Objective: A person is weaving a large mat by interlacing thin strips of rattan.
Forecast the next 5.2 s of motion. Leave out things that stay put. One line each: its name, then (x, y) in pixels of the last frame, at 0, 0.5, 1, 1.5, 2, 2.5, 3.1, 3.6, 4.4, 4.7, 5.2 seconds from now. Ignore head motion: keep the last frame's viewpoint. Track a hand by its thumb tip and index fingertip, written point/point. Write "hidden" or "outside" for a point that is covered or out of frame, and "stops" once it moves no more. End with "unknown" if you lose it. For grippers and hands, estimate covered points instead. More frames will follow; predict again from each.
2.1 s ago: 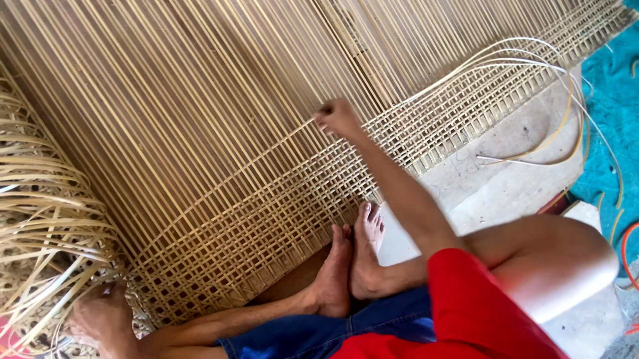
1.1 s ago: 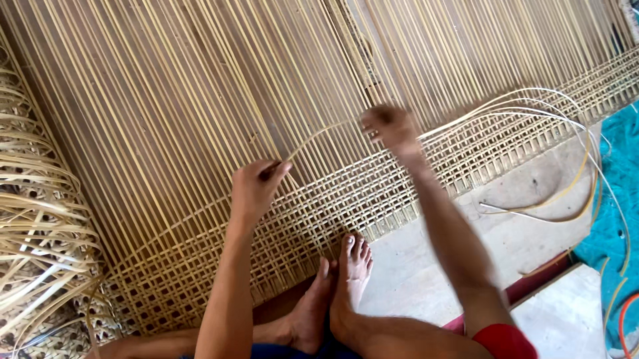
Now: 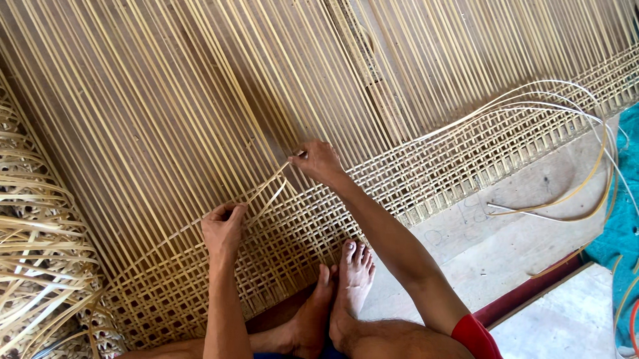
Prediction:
long thin rattan strip: (272, 179) (290, 153) (299, 165) (329, 156) (286, 175) (314, 173) (338, 158) (298, 178) (350, 158) (325, 171) (322, 184)
left hand: (245, 205)/(250, 211) (191, 243)/(185, 237) (77, 318)/(73, 311) (64, 340)/(52, 325) outside (20, 352)/(3, 338) (44, 328)/(34, 312) (51, 311)/(55, 319) (100, 276)/(98, 278) (105, 290)/(100, 281) (99, 289)/(98, 283)
right hand: (292, 157)/(294, 153) (310, 165)/(305, 145) (356, 127)/(352, 136) (530, 110)/(539, 87) (302, 177)/(311, 164) (364, 146)/(375, 143) (300, 178)/(306, 159) (331, 160)/(338, 157) (421, 126)/(420, 110) (334, 170)/(340, 156) (342, 178)/(360, 184)

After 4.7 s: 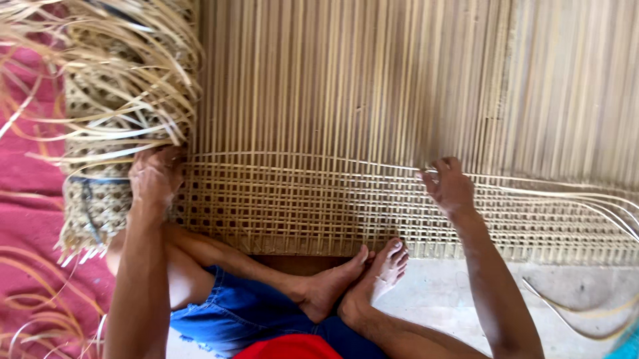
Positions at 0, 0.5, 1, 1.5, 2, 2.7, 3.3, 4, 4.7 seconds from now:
long thin rattan strip: (424, 171) (419, 180) (440, 174) (407, 174) (411, 174) (409, 176) (415, 180) (434, 178) (435, 179)
left hand: (181, 162)/(180, 153) (179, 159)/(181, 154) (173, 189)/(189, 184) (207, 175)/(213, 166) (206, 178)/(216, 168) (194, 187)/(200, 167) (258, 187)/(268, 179) (268, 190)/(279, 173) (260, 178)/(282, 166)
right hand: (422, 175)/(432, 166) (426, 185)/(437, 199) (440, 173)/(447, 168) (264, 180)/(260, 170) (256, 185)/(255, 174) (255, 190)/(248, 170) (291, 188)/(286, 176) (319, 189)/(315, 181) (314, 181)/(315, 174)

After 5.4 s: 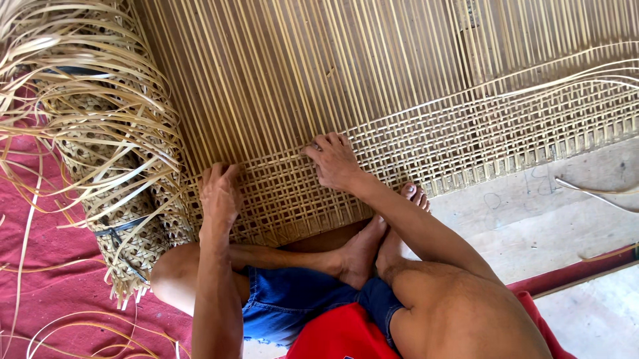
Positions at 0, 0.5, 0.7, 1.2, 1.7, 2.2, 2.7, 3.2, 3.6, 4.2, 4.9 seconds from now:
long thin rattan strip: (429, 104) (437, 103) (451, 98) (458, 96) (461, 94) (468, 96) (474, 91) (511, 79) (513, 77) (478, 87) (541, 92)
left hand: (230, 187)/(238, 174) (222, 183)/(227, 164) (231, 189)/(235, 173) (338, 153)/(341, 144) (339, 148)/(340, 144) (375, 159)/(368, 144) (386, 138)/(397, 126) (400, 140)/(414, 128) (429, 129)/(437, 112) (378, 125)/(382, 113) (386, 130)/(392, 117)
right hand: (318, 164)/(312, 157) (357, 141)/(344, 128) (368, 148)/(358, 138) (369, 141)/(368, 137) (372, 139)/(371, 139) (393, 153)/(394, 134) (422, 133)/(413, 120) (462, 115)/(454, 109) (476, 113)/(464, 110) (448, 101)/(438, 101) (553, 91)/(541, 94)

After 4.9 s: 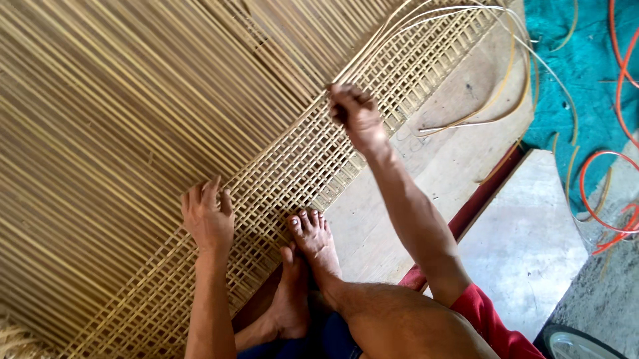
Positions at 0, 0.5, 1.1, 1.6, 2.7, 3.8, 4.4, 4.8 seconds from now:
long thin rattan strip: (327, 92) (496, 89) (298, 183) (276, 154) (169, 234) (173, 237) (173, 228) (172, 230)
left hand: (223, 191)/(219, 178) (227, 235)/(228, 229) (278, 238)/(281, 234) unknown
right hand: (334, 88)/(330, 92) (538, 67)/(533, 69) (284, 207)/(285, 209) (348, 109)/(348, 120) (206, 163)/(209, 159) (231, 151)/(233, 148) (232, 144)/(235, 135) (244, 133)/(246, 128)

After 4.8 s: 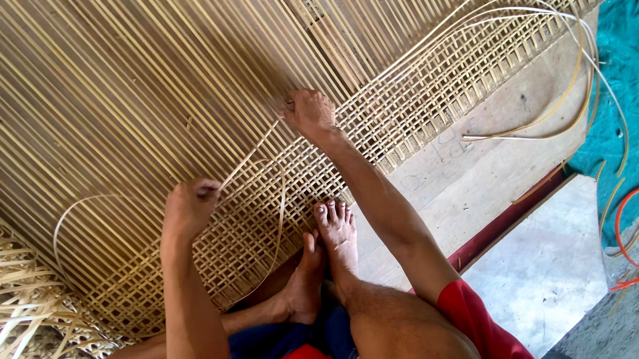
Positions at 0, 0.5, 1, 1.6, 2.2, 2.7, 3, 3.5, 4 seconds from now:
long thin rattan strip: (205, 199) (210, 193) (214, 188) (227, 179) (229, 179) (228, 181) (238, 171) (231, 179) (237, 169)
left hand: (220, 195)/(224, 187) (220, 188)/(223, 180) (223, 183)/(229, 174) (231, 177)/(236, 166) (234, 178)/(236, 166) (230, 179)/(233, 170) (244, 170)/(245, 160) (232, 180)/(233, 174) (233, 174)/(236, 165)
right hand: (286, 113)/(288, 108) (294, 102)/(296, 97) (306, 91)/(308, 87) (325, 77)/(329, 74) (341, 75)/(347, 60) (334, 70)/(339, 62) (349, 60)/(348, 56) (351, 62)/(354, 55) (347, 61)/(354, 56)

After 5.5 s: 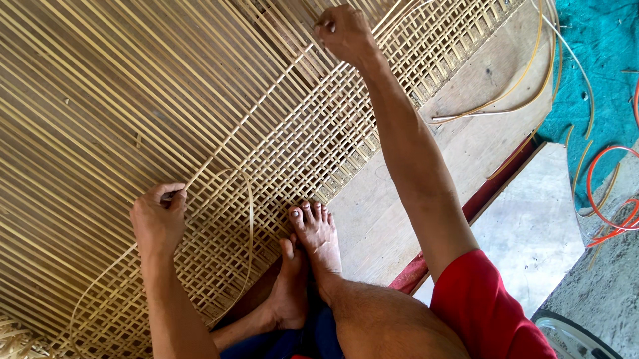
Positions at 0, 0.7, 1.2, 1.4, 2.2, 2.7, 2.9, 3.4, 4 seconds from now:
long thin rattan strip: (187, 187) (209, 158) (283, 94) (325, 59) (357, 28) (347, 47) (371, 25) (370, 27) (384, 18)
left hand: (182, 194)/(184, 187) (188, 186)/(188, 180) (141, 253)/(157, 249) (166, 236)/(146, 235) (226, 177)/(211, 171) (218, 177)/(213, 171) (216, 171)/(212, 166) (216, 158)/(209, 168) (217, 174)/(217, 167)
right hand: (316, 32)/(315, 31) (370, 30)/(373, 23) (320, 194)/(321, 169) (350, 48)/(343, 26) outside (348, 42)/(355, 39) outside (349, 52)/(340, 36) (345, 48)/(349, 42)

